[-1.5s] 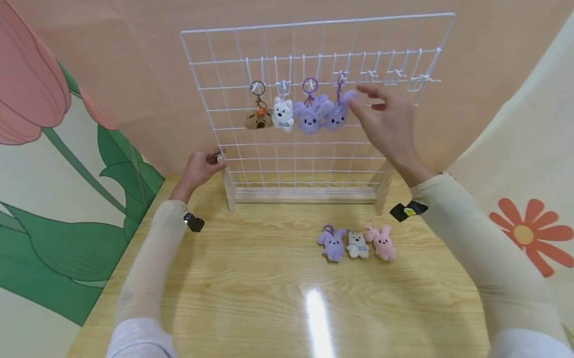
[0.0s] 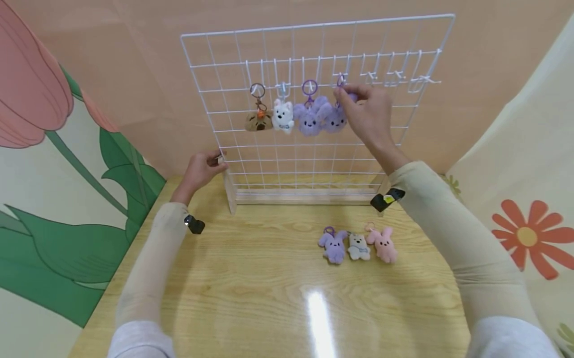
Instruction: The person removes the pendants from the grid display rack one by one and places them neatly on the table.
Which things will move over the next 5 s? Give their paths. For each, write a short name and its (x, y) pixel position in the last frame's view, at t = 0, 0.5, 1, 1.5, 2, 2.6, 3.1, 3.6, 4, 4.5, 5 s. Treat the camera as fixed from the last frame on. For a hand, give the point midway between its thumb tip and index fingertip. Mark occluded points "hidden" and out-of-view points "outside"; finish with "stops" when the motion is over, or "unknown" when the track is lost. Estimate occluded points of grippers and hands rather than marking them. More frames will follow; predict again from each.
purple plush bunny keychain: (335, 118) (335, 119) (337, 119) (338, 125) (338, 140) (330, 164) (322, 192) (319, 215) (316, 231) (310, 246) (309, 259)
right hand: (348, 91) (348, 93) (351, 92) (354, 98) (351, 116) (342, 145) (332, 176) (329, 201) (325, 216) (320, 233) (320, 247)

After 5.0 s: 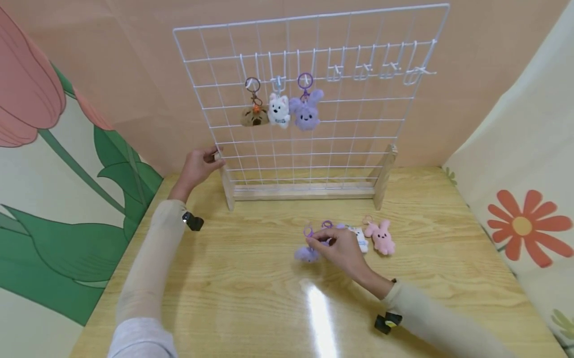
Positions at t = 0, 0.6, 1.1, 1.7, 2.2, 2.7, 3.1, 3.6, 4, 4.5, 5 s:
purple plush bunny keychain: (308, 254) (306, 254) (306, 250) (305, 245) stops
right hand: (318, 242) (313, 239) (311, 231) (310, 225) (309, 227) (311, 227) (314, 220) (315, 194) (318, 163) (328, 116) (327, 91)

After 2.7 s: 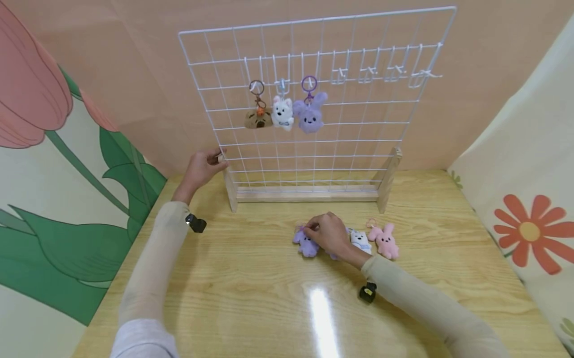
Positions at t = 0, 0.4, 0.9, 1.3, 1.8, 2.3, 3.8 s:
right hand: (314, 230) (317, 222) (318, 197) (322, 166) (332, 119) (331, 94) (324, 87)

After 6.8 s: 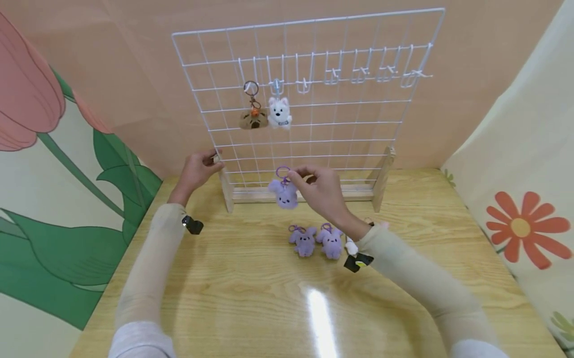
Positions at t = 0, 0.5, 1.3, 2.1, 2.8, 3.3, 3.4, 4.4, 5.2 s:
purple plush bunny keychain: (285, 195) (279, 214) (276, 243) stops
right hand: (299, 175) (291, 197) (286, 229) (288, 230) (291, 226) (292, 226) (291, 227) (295, 196) (296, 141)

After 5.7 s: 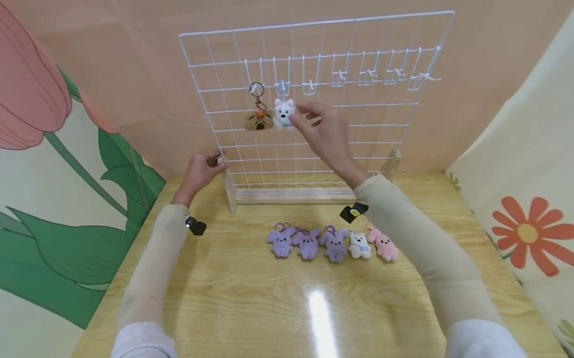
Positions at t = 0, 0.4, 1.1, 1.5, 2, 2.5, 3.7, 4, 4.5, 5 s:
white plush dog keychain: (284, 114) (284, 114) (282, 114) (281, 116) (281, 116) (280, 118) (275, 149) (271, 166) (264, 184) (259, 203)
right hand: (303, 111) (296, 98) (291, 95) (291, 94) (293, 92) (293, 97) (287, 131) (281, 148) (274, 170) (268, 190)

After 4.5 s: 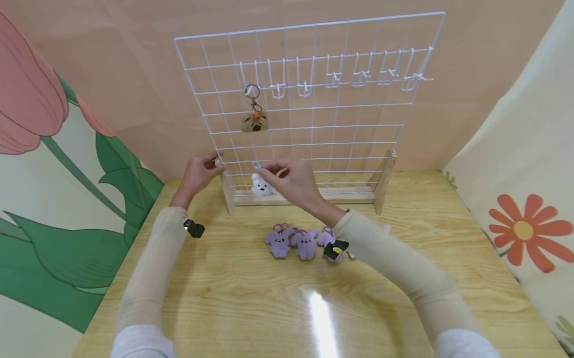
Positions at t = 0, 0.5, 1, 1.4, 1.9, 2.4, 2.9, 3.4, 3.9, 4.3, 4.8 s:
white plush dog keychain: (261, 185) (256, 203) (253, 222) (252, 236) (253, 251) (254, 247) (256, 245) stops
right hand: (270, 171) (265, 191) (262, 211) (260, 228) (260, 243) (263, 238) (264, 232) (266, 231) (269, 227) (269, 213) (271, 179)

